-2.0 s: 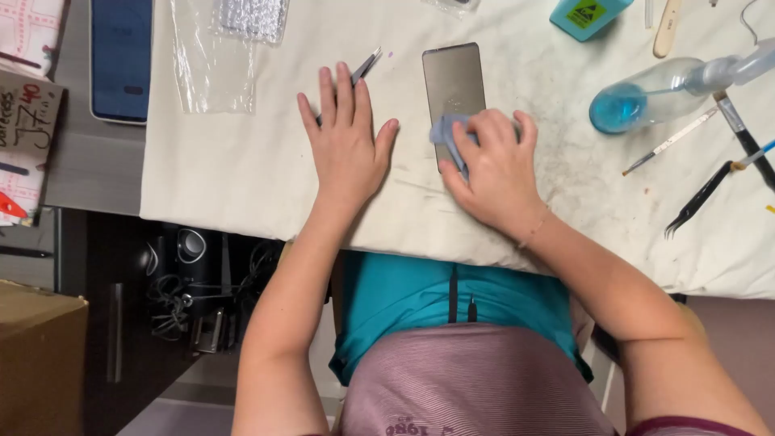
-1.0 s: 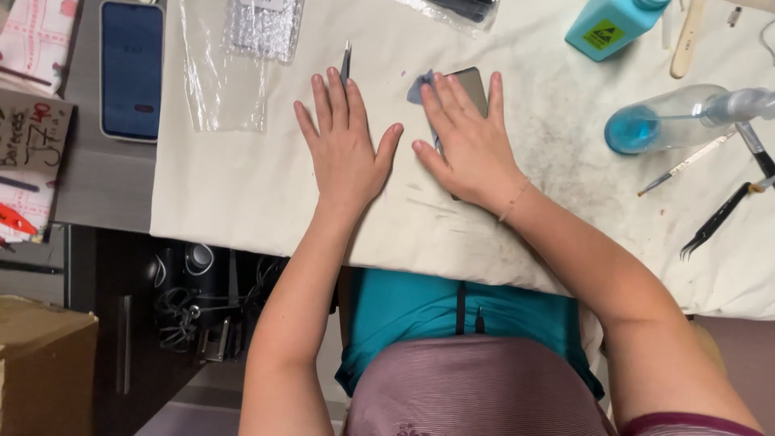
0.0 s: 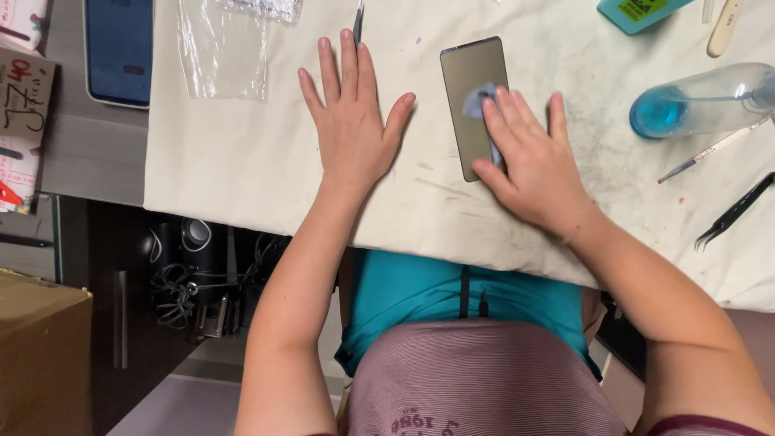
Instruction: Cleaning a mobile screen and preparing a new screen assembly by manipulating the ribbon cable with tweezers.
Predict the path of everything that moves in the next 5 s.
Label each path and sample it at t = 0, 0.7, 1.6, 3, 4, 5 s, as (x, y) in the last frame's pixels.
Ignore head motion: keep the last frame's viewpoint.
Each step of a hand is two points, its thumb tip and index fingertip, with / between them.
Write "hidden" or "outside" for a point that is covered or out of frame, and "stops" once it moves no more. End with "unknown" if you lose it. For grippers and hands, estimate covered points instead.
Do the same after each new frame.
dark glossy phone screen panel: (477, 109) (477, 109) (483, 112) (468, 94) (538, 62) (533, 64)
blue cleaning cloth: (482, 105) (496, 115) (656, 195) stops
clear plastic sleeve: (223, 51) (223, 51) (223, 51) (223, 51) (223, 51) (315, 168)
left hand: (412, 94)/(362, 44) (413, 103)/(373, 43) (458, 71)/(443, 48) (378, 91)/(388, 94) (286, 137)/(316, 122) (319, 200)/(281, 82)
right hand: (473, 160)/(486, 100) (493, 166)/(495, 109) (617, 201)/(670, 165) (555, 94)/(487, 95) (635, 77)/(573, 67) (631, 72)/(557, 80)

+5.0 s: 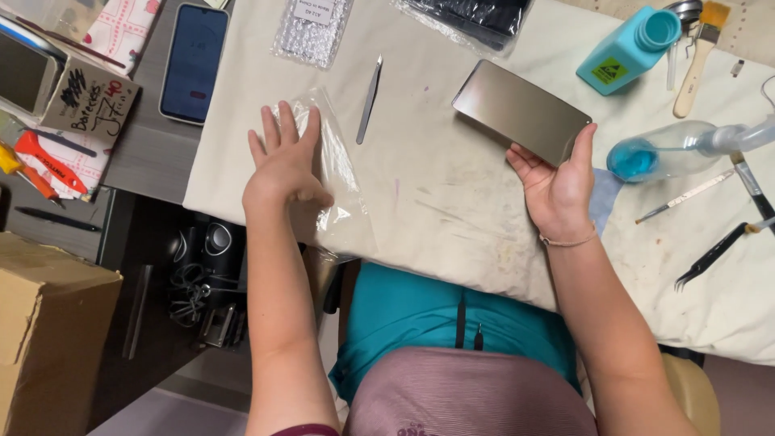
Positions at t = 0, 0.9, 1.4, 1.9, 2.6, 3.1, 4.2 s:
dark glossy phone screen panel: (522, 113) (507, 127) (510, 128) (512, 137) (480, 175) (466, 188) (436, 152)
clear plastic sleeve: (329, 176) (316, 151) (390, 194) (397, 201) (403, 209) (392, 218) (446, 119)
left hand: (331, 213)/(312, 113) (399, 143)/(392, 138) (408, 138)/(412, 138) (419, 165)/(430, 155) (428, 165)/(434, 159) (440, 186)/(446, 176) (421, 138)/(423, 118)
right hand: (600, 123)/(541, 126) (591, 132)/(539, 127) (598, 129)/(547, 120) (605, 127)/(546, 133) (564, 139)/(526, 173) (536, 147)/(509, 179) (494, 89)/(492, 92)

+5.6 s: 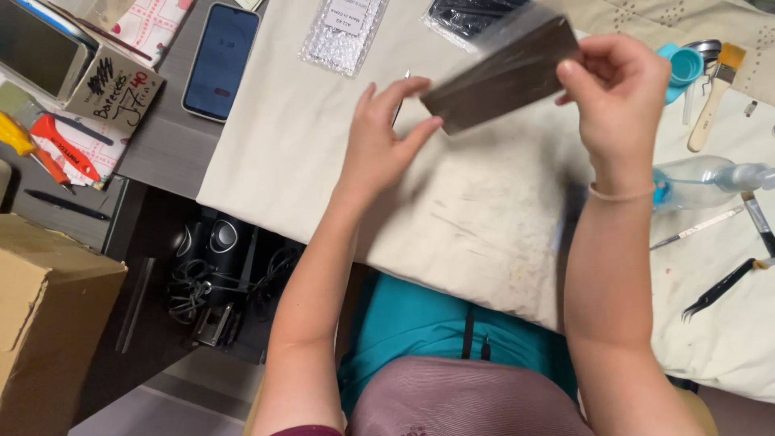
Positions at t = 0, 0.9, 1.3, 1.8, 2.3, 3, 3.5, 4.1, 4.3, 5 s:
dark glossy phone screen panel: (501, 76) (500, 35) stops
clear plastic sleeve: (499, 70) (499, 38) stops
straight tweezers: (400, 102) (400, 102) (411, 97) (462, 73) (468, 71) stops
bubble wrap pouch with white label: (343, 31) (343, 31) (327, 69) (332, 76) (374, 107) (380, 113) (395, 126) (421, 122) (419, 123) (424, 132)
screen assembly with orange ribbon cable: hidden hidden hidden hidden (377, 98) (380, 105) (392, 122) (418, 119) (415, 119) (420, 129)
left hand: (441, 120)/(430, 87) (360, 91)/(337, 94) (368, 85)/(290, 68) (361, 88)/(323, 65) (377, 109)/(387, 67) (361, 136)/(378, 57) (329, 132)/(350, 45) (340, 84)/(349, 75) (332, 87)/(340, 78) (399, 112)/(432, 82)
right hand: (564, 65)/(574, 52) (464, 104)/(474, 81) (400, 156)/(413, 134) (429, 136)/(447, 82) (451, 131)/(470, 116) (442, 150)/(429, 136) (447, 147)/(435, 137) (466, 133)/(462, 123) (465, 133)/(460, 126) (464, 142)/(451, 137)

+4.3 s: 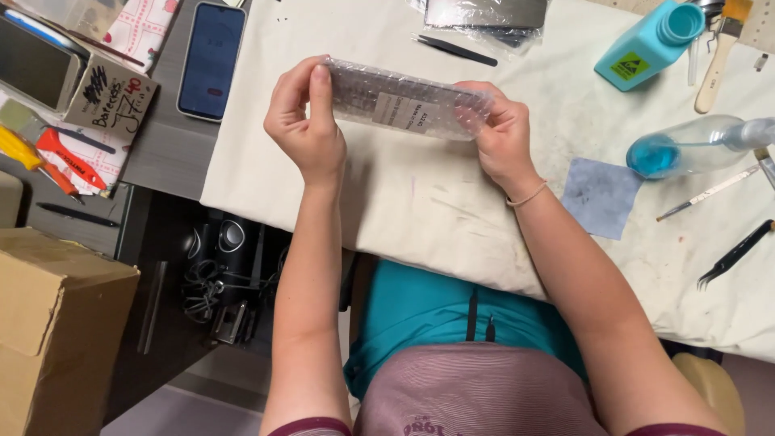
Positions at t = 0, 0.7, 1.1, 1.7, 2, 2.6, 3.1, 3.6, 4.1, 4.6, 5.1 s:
blue cleaning cloth: (601, 197) (601, 197) (601, 197) (601, 197) (601, 197) outside outside outside outside outside hidden
straight tweezers: (458, 50) (458, 50) (458, 50) (458, 50) (458, 50) (458, 50) (448, 64) (436, 81) (477, 156) (478, 164) (478, 166)
black curved tweezers: (735, 252) (735, 252) (735, 252) (735, 252) (735, 252) (735, 252) (735, 249) (649, 187) (554, 147) (536, 167) (533, 168)
bubble wrap pouch with white label: (407, 101) (415, 110) (348, 72) (359, 80) stops
screen assembly with orange ribbon cable: (404, 98) (411, 108) (486, 78) (467, 68) (480, 112) (510, 163) stops
left hand: (317, 71)/(325, 61) (389, 93)/(418, 58) (322, 113)/(309, 27) (427, 98)/(421, 66) (456, 128)/(460, 94) (487, 162)/(478, 85) (493, 57)/(460, 50) (430, 110)/(445, 100) (471, 157)/(480, 151) (462, 161)/(471, 161) (466, 167)/(475, 158)
right hand: (457, 109)/(451, 102) (456, 118)/(443, 114) (536, 67)/(544, 80) (520, 82)/(512, 90) (583, 166)/(599, 141) outside (744, 244)/(738, 247) (644, 183)/(649, 175) (554, 145)/(548, 138) (544, 164)/(539, 159) (543, 164)/(533, 159)

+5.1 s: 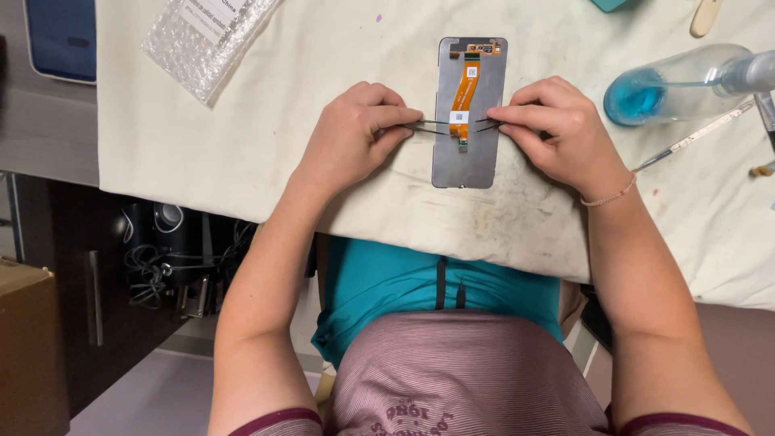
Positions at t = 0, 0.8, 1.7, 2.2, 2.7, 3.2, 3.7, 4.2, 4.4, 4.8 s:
black curved tweezers: (490, 124) (489, 124) (491, 113) (491, 112) (492, 104) (568, 111) (529, 124) (521, 128) stops
left hand: (409, 128)/(420, 117) (415, 127)/(424, 120) (415, 122)/(421, 119) (414, 126)/(418, 121) (411, 115)/(419, 119) (395, 120)/(412, 130) (402, 128)/(411, 138) (394, 128)/(406, 139) (402, 127)/(406, 136) (403, 128)/(406, 137)
right hand: (502, 119)/(489, 114) (501, 120)/(489, 113) (502, 112)/(492, 104) (502, 112)/(491, 103) (504, 105)/(494, 98) (565, 102)/(531, 73) (496, 114)/(502, 100) (485, 122)/(500, 119) (481, 113)/(492, 115) (485, 114)/(494, 115)

